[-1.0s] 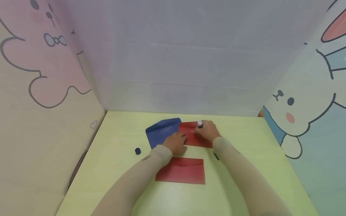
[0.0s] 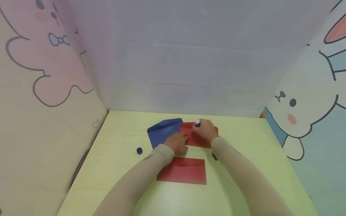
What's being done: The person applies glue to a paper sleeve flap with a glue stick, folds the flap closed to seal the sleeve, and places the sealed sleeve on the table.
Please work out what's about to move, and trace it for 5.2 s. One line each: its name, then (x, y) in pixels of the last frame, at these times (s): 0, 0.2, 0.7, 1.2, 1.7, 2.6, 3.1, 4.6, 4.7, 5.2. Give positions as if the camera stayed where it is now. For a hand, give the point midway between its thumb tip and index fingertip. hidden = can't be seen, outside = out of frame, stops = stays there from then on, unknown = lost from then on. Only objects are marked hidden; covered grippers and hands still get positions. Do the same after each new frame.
glue stick: (197, 125) (194, 126) (202, 126) (210, 125) (196, 126) (208, 129) (226, 131) (230, 131) stops
red paper envelope: (198, 136) (198, 136) (198, 136) (198, 136) (198, 136) (198, 136) (201, 135) (193, 151) (193, 151) (194, 156)
left hand: (187, 142) (187, 142) (187, 142) (186, 141) (186, 142) (187, 142) (186, 134) (180, 138) (183, 140) (187, 150)
right hand: (194, 128) (192, 129) (201, 130) (206, 129) (193, 129) (206, 132) (220, 133) (226, 132) stops

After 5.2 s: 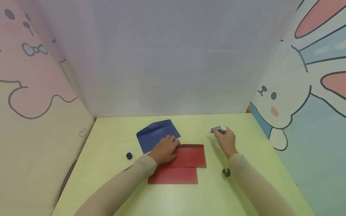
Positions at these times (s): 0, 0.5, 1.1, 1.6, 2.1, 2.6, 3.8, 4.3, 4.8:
left hand: (178, 150) (180, 150) (185, 152) (177, 148) (178, 148) (184, 151) (174, 145) (181, 144) (180, 146)

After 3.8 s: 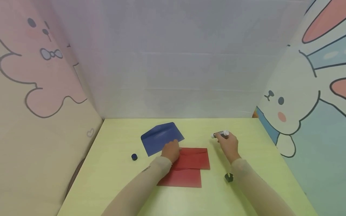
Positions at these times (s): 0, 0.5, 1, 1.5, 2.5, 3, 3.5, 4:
left hand: (178, 148) (185, 148) (185, 149) (180, 149) (185, 151) (179, 148) (173, 141) (142, 135)

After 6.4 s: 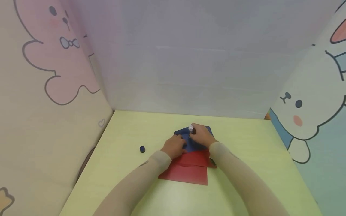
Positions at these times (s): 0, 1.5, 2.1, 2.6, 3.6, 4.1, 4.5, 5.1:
glue stick: (191, 130) (202, 129) (206, 126) (190, 131) (205, 129) (195, 129) (193, 130) (202, 130)
right hand: (189, 133) (199, 133) (202, 129) (188, 133) (202, 131) (192, 131) (191, 133) (200, 133)

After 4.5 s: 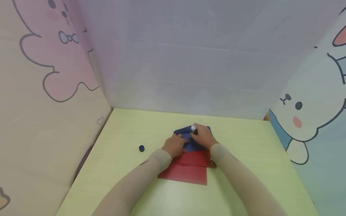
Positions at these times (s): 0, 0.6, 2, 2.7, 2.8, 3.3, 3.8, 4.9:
glue stick: (193, 130) (202, 130) (233, 139) stops
left hand: (187, 147) (187, 147) (193, 138) (194, 136) (195, 134) (198, 135) (197, 137) (197, 138)
right hand: (191, 133) (200, 133) (228, 138) (228, 138) (228, 138) (231, 138) (229, 139) (228, 139)

